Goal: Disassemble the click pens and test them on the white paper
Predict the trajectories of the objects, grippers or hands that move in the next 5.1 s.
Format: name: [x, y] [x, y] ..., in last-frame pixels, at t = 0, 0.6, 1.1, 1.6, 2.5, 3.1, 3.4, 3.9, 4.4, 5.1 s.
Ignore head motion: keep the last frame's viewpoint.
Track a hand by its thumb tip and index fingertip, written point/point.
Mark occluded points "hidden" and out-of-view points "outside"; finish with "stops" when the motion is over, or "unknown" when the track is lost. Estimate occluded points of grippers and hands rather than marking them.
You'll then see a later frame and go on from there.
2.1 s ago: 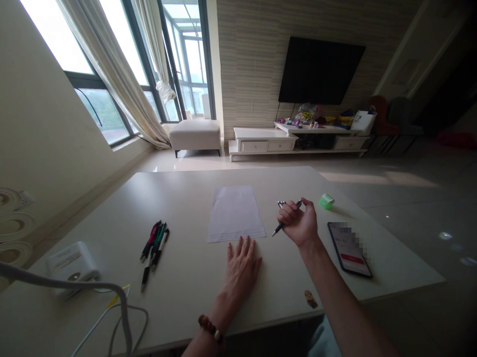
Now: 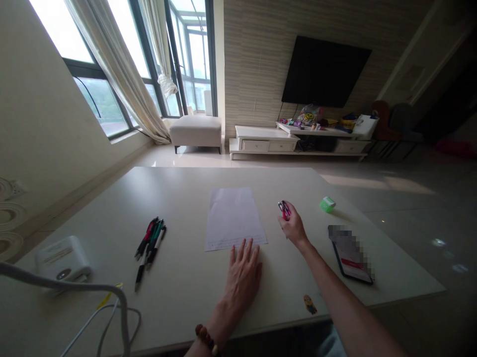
pink click pen with black grip: [286, 211] [297, 209] [291, 215] stops
white click pen barrel: [159, 240] [159, 240] [159, 240] [160, 240] [234, 258] [224, 263] [223, 262] [226, 263] stops
black pen grip section with silver tip: [152, 256] [152, 256] [152, 256] [183, 256] [243, 256] [234, 263] [238, 260] [236, 262] [236, 261] [240, 256]
left hand: [257, 263]/[260, 247] [246, 277]/[253, 257] [198, 256]/[202, 252] [159, 251]/[154, 251] [230, 258]/[240, 251] [223, 265]/[228, 270] [223, 263]/[228, 269] [227, 265]/[231, 269] [229, 264]/[232, 268] [232, 263]/[235, 268]
right hand: [282, 217]/[284, 203] [293, 215]/[300, 200] [299, 221]/[296, 217] [295, 217]/[293, 214] [245, 247]/[240, 266] [239, 261]/[236, 275] [235, 263]/[235, 263] [238, 262]/[237, 261] [238, 261]/[240, 259] [245, 252]/[247, 253]

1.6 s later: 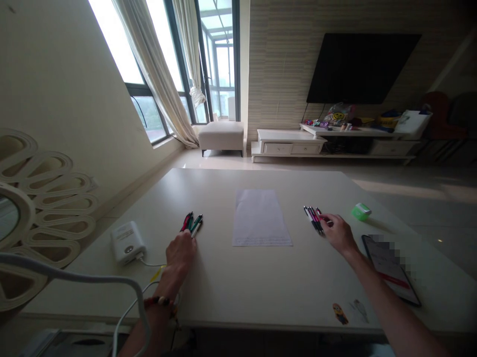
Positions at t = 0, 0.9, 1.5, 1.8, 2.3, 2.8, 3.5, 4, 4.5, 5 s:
white click pen barrel: [195, 230] [261, 252] [251, 256] [250, 254] [253, 256] [253, 256] [255, 255] [258, 254] [259, 256] [260, 259]
black pen grip section with silver tip: [215, 245] [269, 252] [261, 258] [264, 255] [263, 256] [262, 255] [267, 252] [269, 250] [271, 248] [274, 244]
left hand: [195, 239]/[191, 239] [258, 252]/[267, 246] [251, 257]/[255, 263] [251, 256]/[255, 262] [255, 258]/[258, 262] [256, 257]/[259, 261] [259, 256]/[262, 261] [263, 257]/[266, 259] [268, 256]/[268, 263] [271, 255]/[272, 264]
right hand: [322, 220]/[319, 217] [272, 243]/[267, 260] [266, 255]/[263, 268] [263, 256]/[262, 257] [265, 255]/[264, 256] [265, 255]/[266, 255] [272, 247]/[274, 249] [272, 249]/[272, 246] stops

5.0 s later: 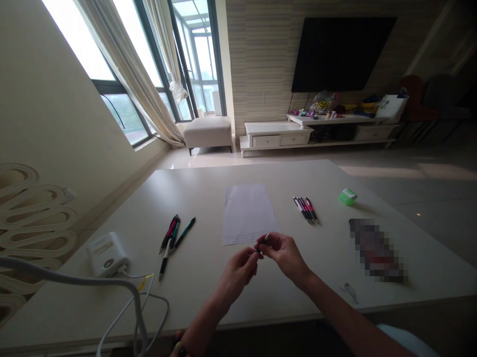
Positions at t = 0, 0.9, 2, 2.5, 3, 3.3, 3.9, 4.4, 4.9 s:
white click pen barrel: [252, 256] [256, 267] [252, 268] [255, 273] [256, 259] [255, 252] [256, 261] [256, 258] [252, 258]
black pen grip section with silver tip: [262, 241] [281, 248] [271, 263] stops
thin pen ink refill: hidden [259, 250] [252, 249] [282, 233] [283, 262] [276, 256] [279, 260] [279, 259] [277, 249]
left hand: [260, 252]/[262, 260] [262, 259]/[265, 269] [257, 257]/[260, 264] [265, 262]/[267, 264] [265, 252]/[263, 258] [265, 250]/[261, 253] unknown
right hand: [259, 246]/[259, 244] [276, 251]/[277, 240] [276, 249]/[280, 257] [278, 233]/[276, 238] [283, 250]/[283, 253] [279, 255]/[277, 256] unknown

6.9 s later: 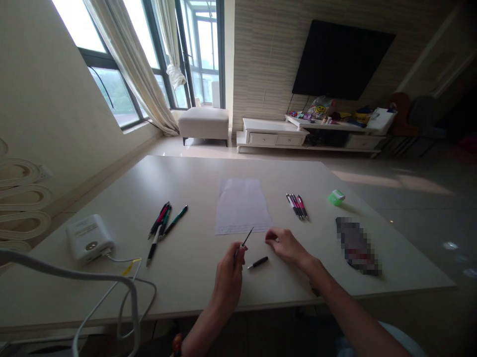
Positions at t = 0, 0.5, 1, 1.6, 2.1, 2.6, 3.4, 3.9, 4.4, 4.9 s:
white click pen barrel: [240, 250] [248, 260] [247, 259] [248, 258] [249, 257] [250, 259] [253, 256] stops
black pen grip section with silver tip: [259, 263] [259, 263] [280, 290] [275, 274] [271, 261] [271, 261] [271, 260] [275, 243] [267, 241] [261, 255]
thin pen ink refill: [247, 236] [259, 252] [257, 250] [257, 248] [259, 248] [260, 250] [261, 248] [260, 245] [259, 250] hidden
left hand: [244, 249]/[246, 253] [250, 262]/[254, 262] [250, 262]/[254, 260] [249, 261]/[253, 260] [250, 262]/[252, 259] [251, 263]/[254, 262] [251, 262]/[257, 257] [251, 261]/[255, 259] [251, 264]/[256, 260] [252, 263]/[259, 256]
right hand: [267, 241]/[266, 243] [278, 243]/[276, 243] [283, 264]/[276, 264] [264, 229]/[258, 228] [280, 240]/[278, 243] [274, 244]/[269, 246] [276, 260]/[266, 254] [274, 246]/[270, 246] [269, 241]/[268, 238] [263, 252]/[267, 262]

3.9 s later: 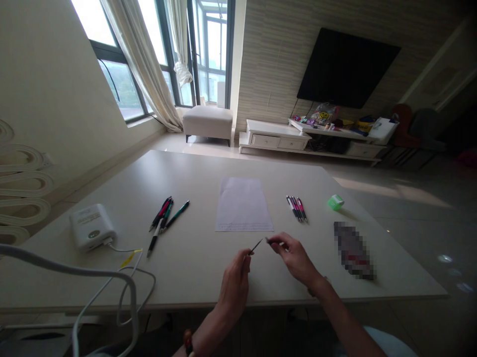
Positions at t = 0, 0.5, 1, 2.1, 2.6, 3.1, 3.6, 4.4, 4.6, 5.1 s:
white click pen barrel: [248, 255] [250, 256] [250, 256] [247, 256] [247, 255] [249, 256] [249, 255] [278, 229] [298, 206] [298, 203]
black pen grip section with silver tip: [274, 242] [266, 240] [260, 253] [257, 255] [257, 254] [260, 256] [258, 254] [257, 229] [286, 218] [288, 215]
left hand: [249, 258]/[253, 257] [250, 261]/[255, 257] [251, 260]/[258, 254] [254, 258]/[253, 255] [253, 259]/[253, 256] [254, 259]/[255, 256] [252, 258]/[253, 256] [262, 232]/[272, 239] [293, 266]/[292, 272] [272, 251]/[278, 241]
right hand: [273, 245]/[269, 244] [269, 239]/[267, 237] [263, 250]/[266, 260] [265, 252]/[272, 271] [265, 255]/[270, 270] [269, 252]/[274, 277] [265, 253]/[267, 267] [278, 228]/[276, 225] [308, 191]/[304, 198] [302, 191]/[300, 194]

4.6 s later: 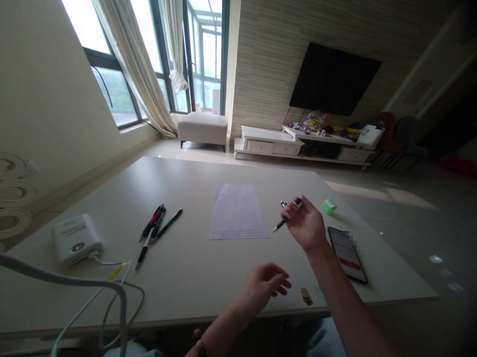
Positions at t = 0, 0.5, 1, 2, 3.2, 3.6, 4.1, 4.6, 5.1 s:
white click pen barrel: [291, 212] [292, 208] [297, 213] [285, 224] [307, 212] [297, 210] stops
black pen grip section with silver tip: [280, 224] [284, 219] [290, 221] [273, 228] hidden hidden hidden [307, 218] [307, 218]
green click pen: [170, 222] [170, 222] [170, 222] [170, 222] [170, 222] [170, 222] [190, 213] [240, 237] [247, 254]
left hand: [288, 274]/[287, 280] [268, 258]/[273, 248] [266, 257]/[267, 243] [267, 258]/[267, 243] [251, 264]/[258, 247] [194, 236]/[195, 230] [189, 224]/[186, 229] [238, 240]/[235, 217] [241, 256]/[240, 263]
right hand: [301, 197]/[297, 204] [295, 196]/[294, 199] [295, 198]/[288, 198] [271, 226]/[269, 232] [304, 218]/[309, 206] [300, 217]/[300, 211] [298, 212]/[297, 212] [253, 239]/[251, 256] [253, 256]/[252, 267]

